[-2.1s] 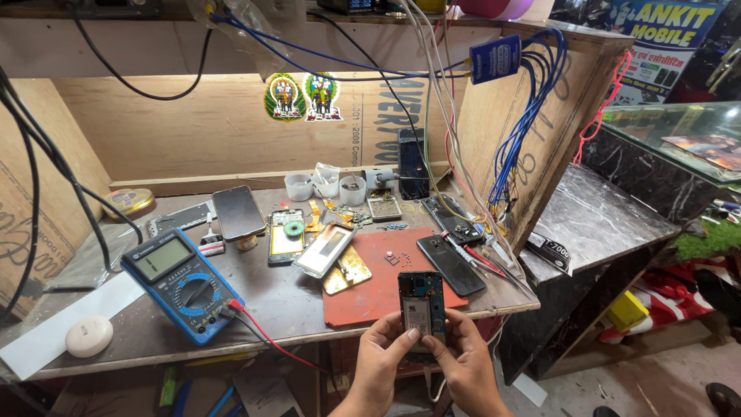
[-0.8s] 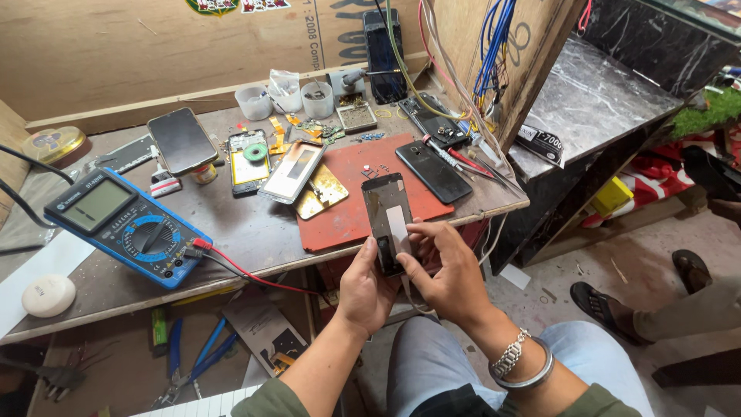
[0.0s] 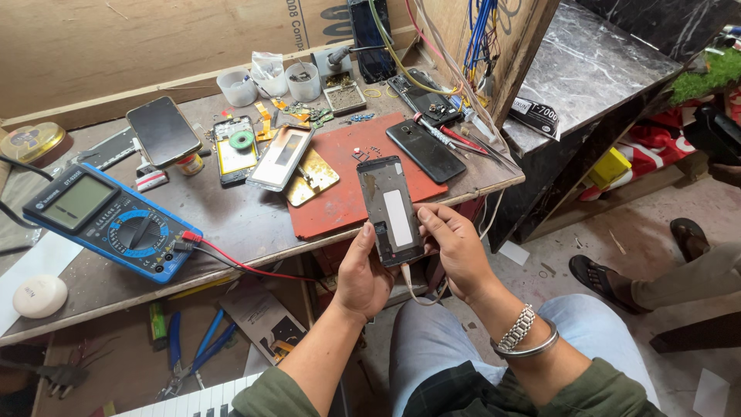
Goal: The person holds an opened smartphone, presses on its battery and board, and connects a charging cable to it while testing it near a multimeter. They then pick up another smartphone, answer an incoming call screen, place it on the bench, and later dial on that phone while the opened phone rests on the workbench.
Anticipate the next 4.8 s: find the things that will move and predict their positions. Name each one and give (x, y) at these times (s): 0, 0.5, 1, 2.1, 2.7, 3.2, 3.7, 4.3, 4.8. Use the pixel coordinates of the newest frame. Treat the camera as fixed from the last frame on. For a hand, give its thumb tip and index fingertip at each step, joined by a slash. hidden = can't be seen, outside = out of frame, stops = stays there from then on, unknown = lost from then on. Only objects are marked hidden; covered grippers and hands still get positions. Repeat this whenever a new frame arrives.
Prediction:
opened black smartphone: (390, 211) (402, 217) (399, 215) (399, 216) (412, 223) (399, 216) (419, 226) (421, 226) (404, 219)
left hand: (367, 222)/(402, 214) (376, 226)/(415, 219) (375, 226)/(414, 220) (373, 224)/(414, 217) (386, 233)/(422, 221) (373, 225)/(416, 220) (391, 237)/(423, 226) (394, 238)/(424, 224) (379, 228)/(418, 218)
right hand: (426, 212)/(410, 211) (432, 206)/(421, 219) (429, 208)/(414, 218) (439, 205)/(437, 195) (443, 202)/(434, 217) (435, 209)/(438, 187) (415, 220)/(432, 188) (421, 215)/(426, 196) (440, 210)/(440, 184)

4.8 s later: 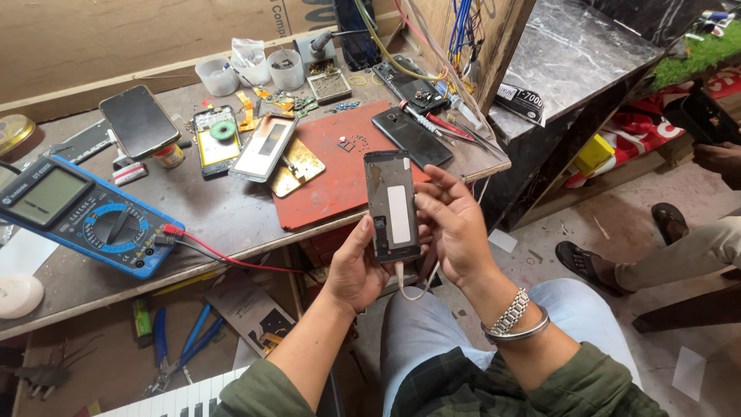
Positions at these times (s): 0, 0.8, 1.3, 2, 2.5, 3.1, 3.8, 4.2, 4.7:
left hand: (366, 216)/(405, 206) (363, 215)/(392, 198) (364, 215)/(398, 200) (367, 218)/(401, 204) (366, 219)/(403, 207) (367, 218)/(401, 204) (379, 223)/(410, 204) (364, 216)/(403, 202) (377, 221)/(411, 205)
right hand: (426, 197)/(427, 171) (434, 187)/(429, 203) (420, 199)/(424, 174) (422, 194)/(410, 185) (425, 194)/(412, 199) (425, 193)/(415, 200) (434, 184)/(424, 203) (432, 198)/(438, 173) (426, 192)/(416, 178)

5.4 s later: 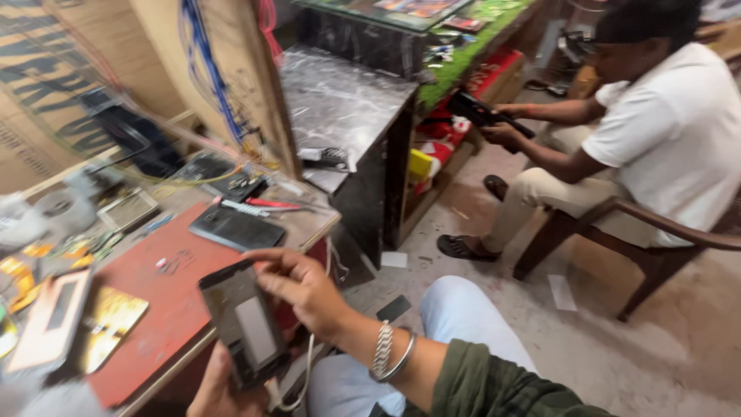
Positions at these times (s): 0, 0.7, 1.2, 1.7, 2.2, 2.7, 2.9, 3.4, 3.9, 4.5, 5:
opened black smartphone: (244, 324) (248, 325) (260, 320) (267, 324) (273, 324) (264, 324) (263, 323) (278, 329) (272, 320) (262, 314) (216, 311)
left hand: (217, 346)/(246, 306) (222, 332)/(269, 290) (226, 340)/(269, 297) (232, 337)/(276, 300) (237, 332)/(285, 296) (226, 332)/(275, 287) (230, 329)/(275, 292) (267, 334)/(282, 293) (275, 328)/(272, 288) (273, 325)/(260, 285) (189, 314)/(221, 270)
right hand: (263, 276)/(248, 257) (264, 270)/(256, 266) (276, 258)/(264, 265) (279, 256)/(287, 274) (273, 259)/(288, 273) (282, 254)/(274, 270) (284, 257)/(275, 269) (266, 273)/(282, 275) (251, 299)/(260, 269) (246, 303)/(248, 254) (201, 275)/(200, 240)

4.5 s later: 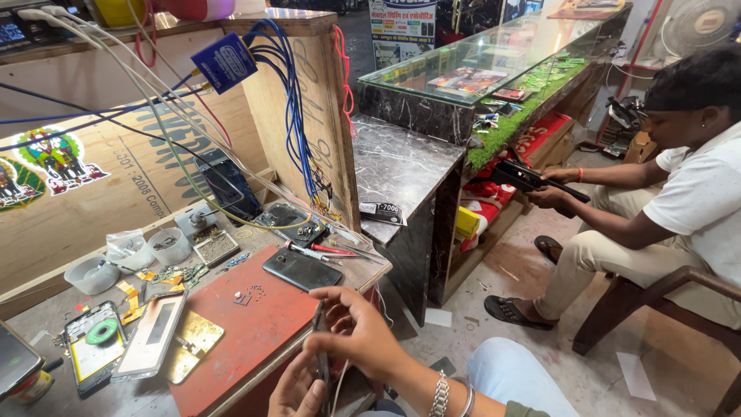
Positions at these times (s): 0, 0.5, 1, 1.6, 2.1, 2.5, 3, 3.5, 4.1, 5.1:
opened black smartphone: (321, 353) (283, 346) (306, 357) (315, 364) hidden hidden hidden hidden hidden hidden
smartphone in gold-edged case: (12, 361) (12, 361) (12, 361) (12, 361) (12, 361) (12, 361) (12, 361) (12, 361) (12, 361) outside
left hand: (329, 366)/(319, 326) (260, 346)/(287, 309) (283, 352)/(305, 327) (298, 348)/(313, 328) (310, 351)/(318, 331) (308, 349)/(317, 332) (310, 355)/(317, 332) (305, 352)/(313, 331) (300, 351)/(314, 336) (306, 350)/(314, 328)
right hand: (311, 340)/(314, 296) (279, 309)/(279, 279) (161, 330)/(162, 321) (9, 403)/(5, 337) outside/(16, 336) outside/(2, 332) outside outside (36, 409)/outside outside

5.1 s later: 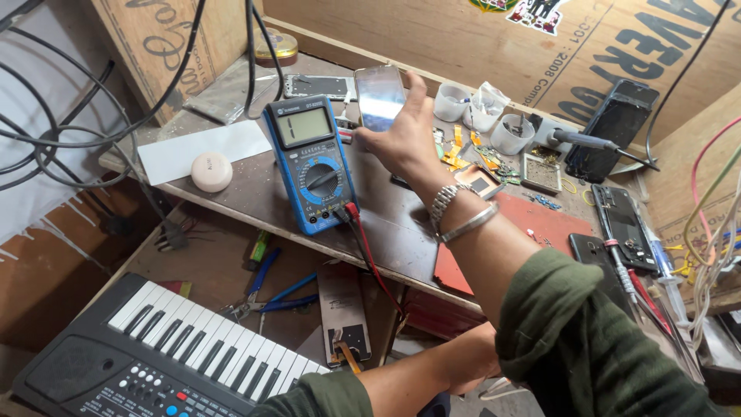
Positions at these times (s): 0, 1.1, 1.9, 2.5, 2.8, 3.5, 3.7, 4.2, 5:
smartphone in gold-edged case: (381, 100) (621, 379) outside outside outside outside outside outside outside
left hand: (537, 352)/(552, 340) (508, 340)/(531, 339) (527, 335)/(558, 332) stops
right hand: (353, 128)/(415, 60) outside/(607, 328) outside outside outside outside outside outside outside

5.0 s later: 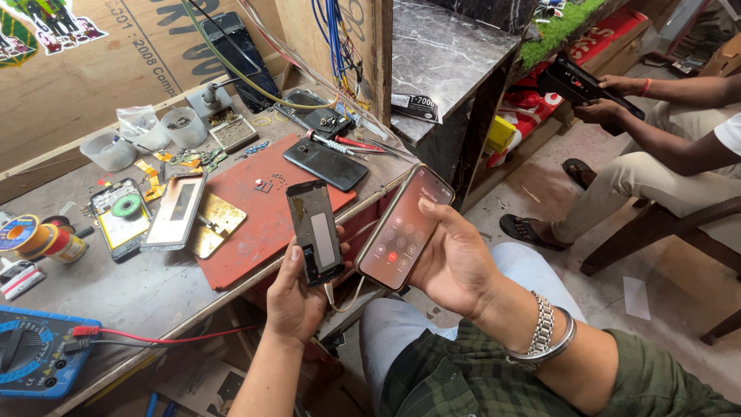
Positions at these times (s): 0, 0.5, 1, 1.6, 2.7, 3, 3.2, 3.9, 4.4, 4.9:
smartphone in gold-edged case: (405, 228) (399, 209) (409, 208) (343, 207) (367, 215) (372, 212) (371, 211) (367, 206) (368, 212) (442, 146)
right hand: (430, 201)/(390, 201) (426, 217)/(391, 197) (420, 264)/(406, 196) (358, 267)/(340, 190) (379, 255)/(364, 207) (383, 258)/(369, 201) (386, 267)/(367, 196) (378, 249)/(363, 199) (371, 236)/(362, 204) (465, 145)/(437, 136)

